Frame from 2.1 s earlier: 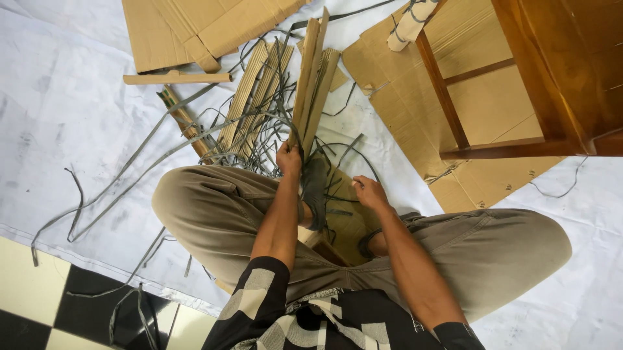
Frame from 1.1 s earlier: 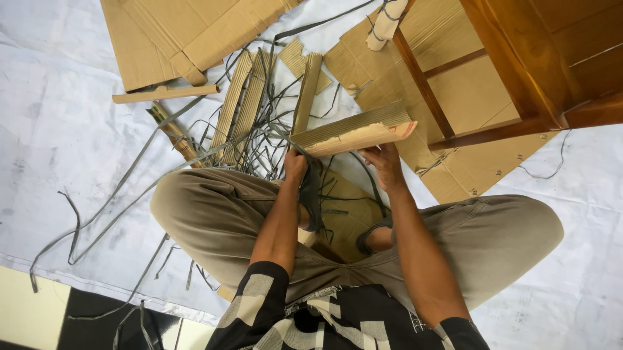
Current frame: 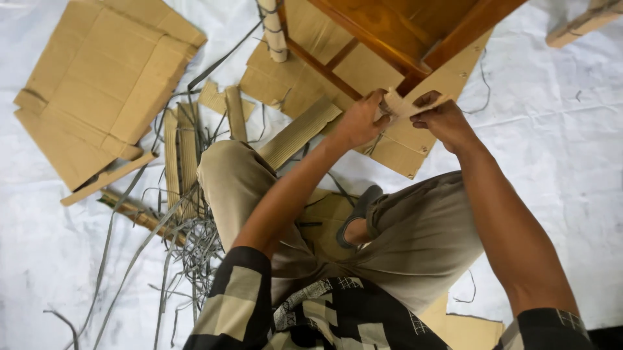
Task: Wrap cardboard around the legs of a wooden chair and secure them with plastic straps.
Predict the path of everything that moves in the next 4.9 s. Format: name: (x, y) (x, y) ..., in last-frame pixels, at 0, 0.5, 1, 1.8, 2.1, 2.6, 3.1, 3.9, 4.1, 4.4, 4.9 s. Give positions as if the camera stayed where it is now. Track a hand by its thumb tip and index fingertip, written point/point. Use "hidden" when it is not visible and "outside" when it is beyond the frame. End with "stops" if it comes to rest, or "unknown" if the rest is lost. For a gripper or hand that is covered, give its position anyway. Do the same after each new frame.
brown cardboard wrap with red print: (401, 107) (417, 102) (415, 106) (411, 107) (409, 106) (405, 109) (398, 107) stops
wide corrugated cardboard strip: (299, 134) (299, 134) (299, 134) (299, 134) (299, 134) (299, 134) (299, 134) (256, 122) (228, 130) (212, 145) (218, 133)
left hand: (389, 119)/(387, 97) (415, 111)/(403, 90) (406, 117)/(404, 84) (410, 124)/(407, 109) (401, 125)/(400, 93) (394, 128)/(386, 98) (340, 149)/(332, 132) (284, 165)/(270, 151) (267, 165)/(250, 156) (262, 169)/(243, 165) (295, 168)/(296, 165)
right hand: (416, 116)/(415, 106) (426, 109)/(437, 92) (412, 108)/(431, 91) (397, 104)/(428, 99) (397, 104)/(428, 100) (393, 110)/(424, 106) (382, 141)/(403, 141) (321, 178)/(331, 176) (318, 181)/(326, 178) (317, 182)/(324, 179) (318, 189)/(315, 184)

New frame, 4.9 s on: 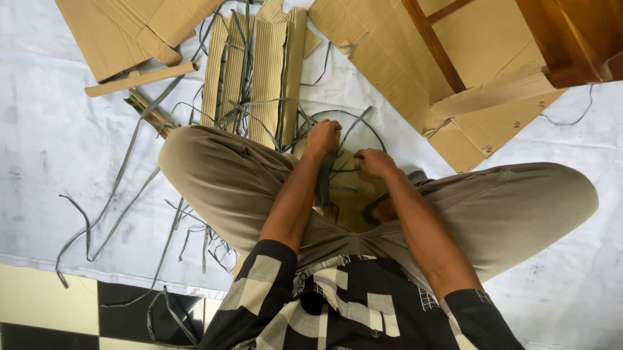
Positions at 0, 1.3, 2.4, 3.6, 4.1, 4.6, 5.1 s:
brown cardboard wrap with red print: (492, 94) (492, 94) (492, 94) (523, 100) (528, 96) (526, 91) (532, 95)
short grey plastic strap: (343, 160) (377, 130) (451, 121) (537, 106) (539, 106) (537, 100) (531, 88)
left hand: (337, 132)/(339, 129) (371, 133)/(373, 132) (454, 121)/(452, 120) (508, 111)/(514, 78) (506, 98)/(526, 66) (531, 49)/(511, 44) (515, 64)/(505, 69)
right hand: (359, 162)/(356, 155) (384, 129)/(388, 114) (457, 129)/(453, 131) (529, 111)/(542, 99) (517, 97)/(541, 92) (514, 91)/(537, 90) (520, 90)/(541, 92)

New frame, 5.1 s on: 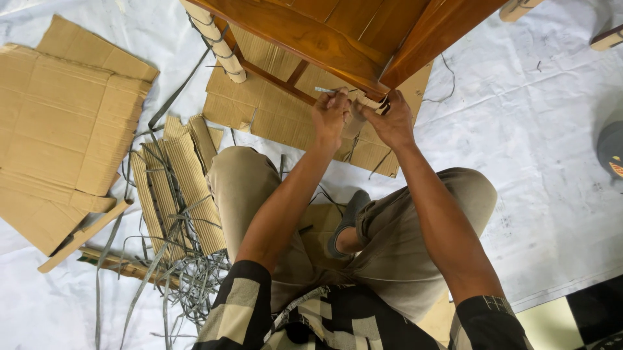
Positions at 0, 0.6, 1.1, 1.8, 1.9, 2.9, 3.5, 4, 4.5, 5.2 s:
short grey plastic strap: (368, 99) (363, 114) (365, 118) (362, 125) (363, 123) (361, 119) (363, 123) (364, 122) (362, 119) (360, 116)
left hand: (347, 90)/(344, 95) (356, 116)/(356, 115) (360, 118)/(357, 119) (362, 130)/(362, 128) (361, 130)/(361, 128) (356, 126)/(361, 122) (359, 119)/(362, 122) (361, 120)/(361, 125) (360, 121)/(361, 125) (363, 124)/(365, 125)
right hand: (360, 105)/(379, 98) (365, 112)/(375, 108) (369, 131)/(365, 125) (373, 140)/(368, 136) (377, 130)/(373, 125) (365, 126)/(364, 133) (365, 145)/(366, 150) (368, 143)/(371, 140) (363, 118)/(382, 107) (367, 115)/(378, 105)

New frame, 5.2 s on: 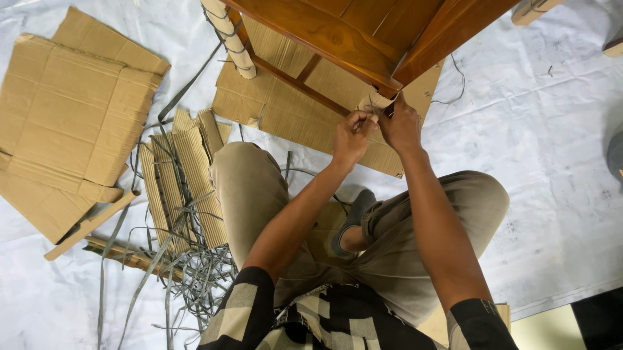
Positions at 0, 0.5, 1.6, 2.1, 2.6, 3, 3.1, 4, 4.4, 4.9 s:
left hand: (375, 120)/(376, 121) (374, 124)/(375, 125) (374, 116)/(374, 114) (364, 104)/(376, 112) (377, 116)/(383, 110) (368, 114)/(367, 112) (364, 111)/(362, 111) (358, 117)/(355, 123) (361, 109)/(365, 116) (371, 115)/(375, 123)
right hand: (379, 111)/(390, 101) (385, 111)/(387, 109) (380, 119)/(378, 120) (387, 114)/(383, 120) (387, 118)/(382, 118) (388, 118)/(382, 114) (392, 115)/(388, 110) (398, 104)/(395, 105) (401, 101)/(400, 101) (391, 110)/(386, 112)

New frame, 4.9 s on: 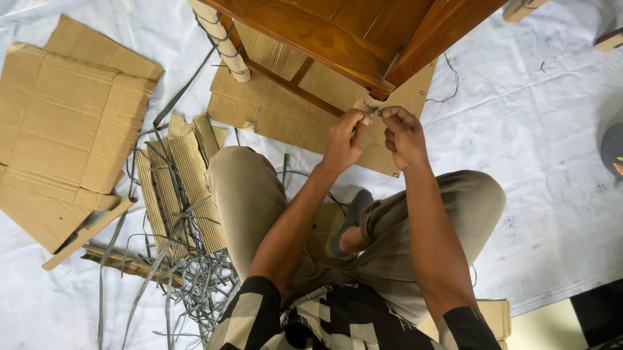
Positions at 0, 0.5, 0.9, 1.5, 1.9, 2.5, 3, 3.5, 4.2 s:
left hand: (366, 118)/(370, 125) (372, 111)/(371, 120) (368, 116)/(379, 106) (374, 110)/(380, 106) (373, 112)/(378, 108) (375, 113)/(375, 106) (372, 114)/(374, 109) (364, 111)/(367, 105) (367, 107)/(370, 101)
right hand: (386, 112)/(381, 114) (375, 119)/(372, 115) (378, 114)/(377, 116) (381, 115)/(383, 116) (383, 114)/(382, 112) (381, 119)/(379, 114) (380, 121)/(377, 115) (387, 117)/(386, 117) (382, 120)/(381, 123)

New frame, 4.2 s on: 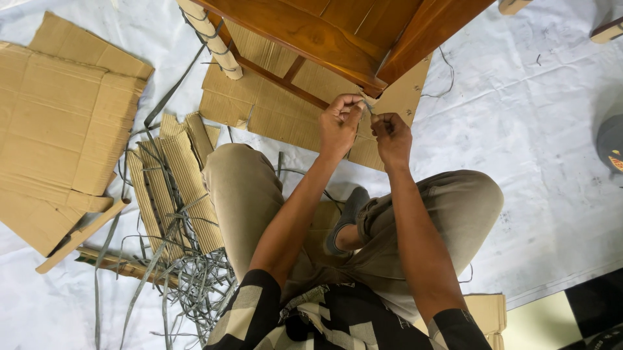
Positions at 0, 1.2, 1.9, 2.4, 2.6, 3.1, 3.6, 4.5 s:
long curved grey plastic strap: (294, 171) (294, 171) (294, 171) (294, 171) (294, 171) (294, 171) (256, 175) (243, 193)
left hand: (360, 107)/(362, 102) (352, 121)/(349, 93) (354, 128)/(353, 101) (333, 132)/(333, 119) (321, 140)/(322, 133) (299, 177)/(298, 169) (265, 189)/(265, 184) (261, 190)/(261, 186)
right hand: (375, 120)/(374, 123) (372, 120)/(379, 107) (369, 119)/(381, 100) (364, 131)/(371, 120) (354, 144)/(355, 136) (326, 172)/(324, 165) (294, 190)/(293, 184) (259, 175)/(259, 180)

